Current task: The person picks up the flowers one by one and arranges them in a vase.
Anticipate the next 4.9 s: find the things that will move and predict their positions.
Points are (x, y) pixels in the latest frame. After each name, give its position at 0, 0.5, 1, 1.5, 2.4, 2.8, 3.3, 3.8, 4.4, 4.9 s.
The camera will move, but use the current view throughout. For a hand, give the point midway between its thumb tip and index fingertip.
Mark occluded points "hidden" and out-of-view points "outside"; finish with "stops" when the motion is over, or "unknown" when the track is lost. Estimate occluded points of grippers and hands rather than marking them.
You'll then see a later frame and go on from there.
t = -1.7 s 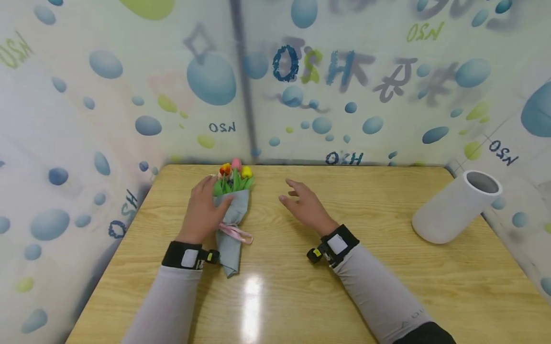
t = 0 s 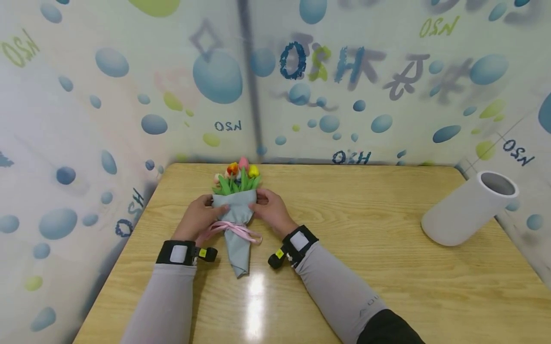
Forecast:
tulip bouquet wrapped in light blue cloth: (237, 211) (243, 212) (249, 213) (258, 216) (282, 214) (292, 214) (302, 212) (313, 213) (318, 211) (318, 211)
pink ribbon: (233, 227) (240, 230) (246, 232) (256, 234) (280, 233) (289, 232) (300, 231) (311, 230) (316, 228) (316, 226)
left hand: (216, 202) (223, 203) (229, 205) (239, 205) (263, 203) (273, 202) (282, 203) (291, 203) (296, 202) unknown
right hand: (247, 198) (252, 200) (258, 201) (267, 202) (291, 202) (300, 201) (311, 201) (323, 201) (329, 200) (329, 200)

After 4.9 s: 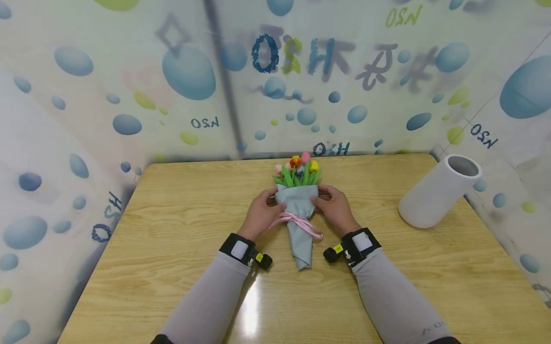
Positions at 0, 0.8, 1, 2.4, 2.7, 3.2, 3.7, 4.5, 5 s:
right hand: (309, 192) (314, 187) (315, 188) (296, 232) (297, 230) (299, 231) (302, 232) (305, 234) (307, 234)

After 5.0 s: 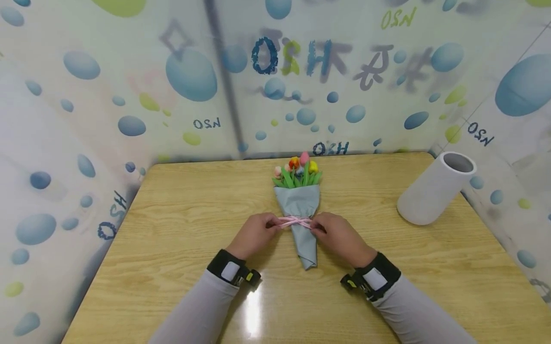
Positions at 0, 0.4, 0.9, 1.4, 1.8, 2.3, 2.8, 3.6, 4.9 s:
left hand: (278, 228) (271, 228) (266, 232) (259, 234) (256, 235) (273, 235) (281, 229) (269, 233) (263, 239)

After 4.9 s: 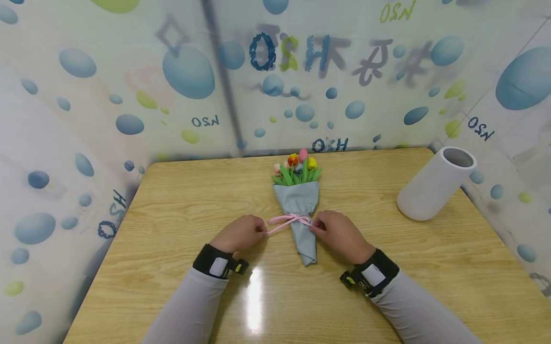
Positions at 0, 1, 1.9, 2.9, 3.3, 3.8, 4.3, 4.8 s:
left hand: (262, 236) (281, 232) (288, 227) stops
right hand: (309, 231) (305, 229) (305, 227) (317, 229) (324, 231) (330, 235) (310, 225) (305, 226)

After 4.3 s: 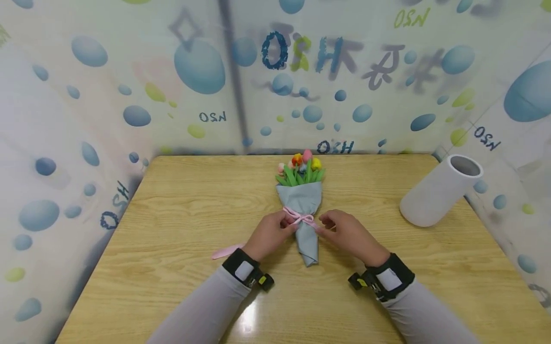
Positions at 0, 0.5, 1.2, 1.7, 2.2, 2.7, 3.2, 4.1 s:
left hand: (292, 227) (291, 226) (292, 227) (292, 227) (291, 227) (292, 227) (292, 227) (276, 214)
right hand: (314, 226) (309, 227) (314, 231) (322, 234) (328, 235) (315, 226) (308, 225) (322, 220)

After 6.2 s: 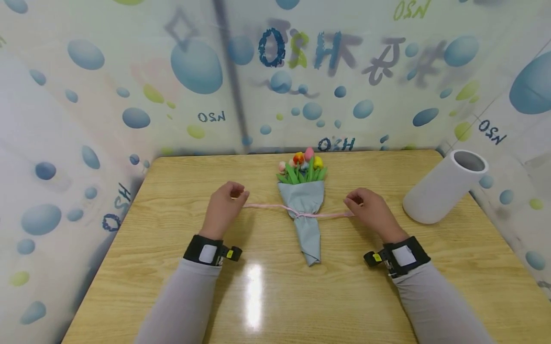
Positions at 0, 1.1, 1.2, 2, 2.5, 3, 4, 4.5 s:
left hand: (242, 191) (293, 220) (294, 220) (293, 220) (293, 217) (293, 217) (294, 212) (298, 209)
right hand: (342, 200) (303, 216) (302, 216) (304, 215) (298, 214) (301, 212) (305, 212) (299, 211)

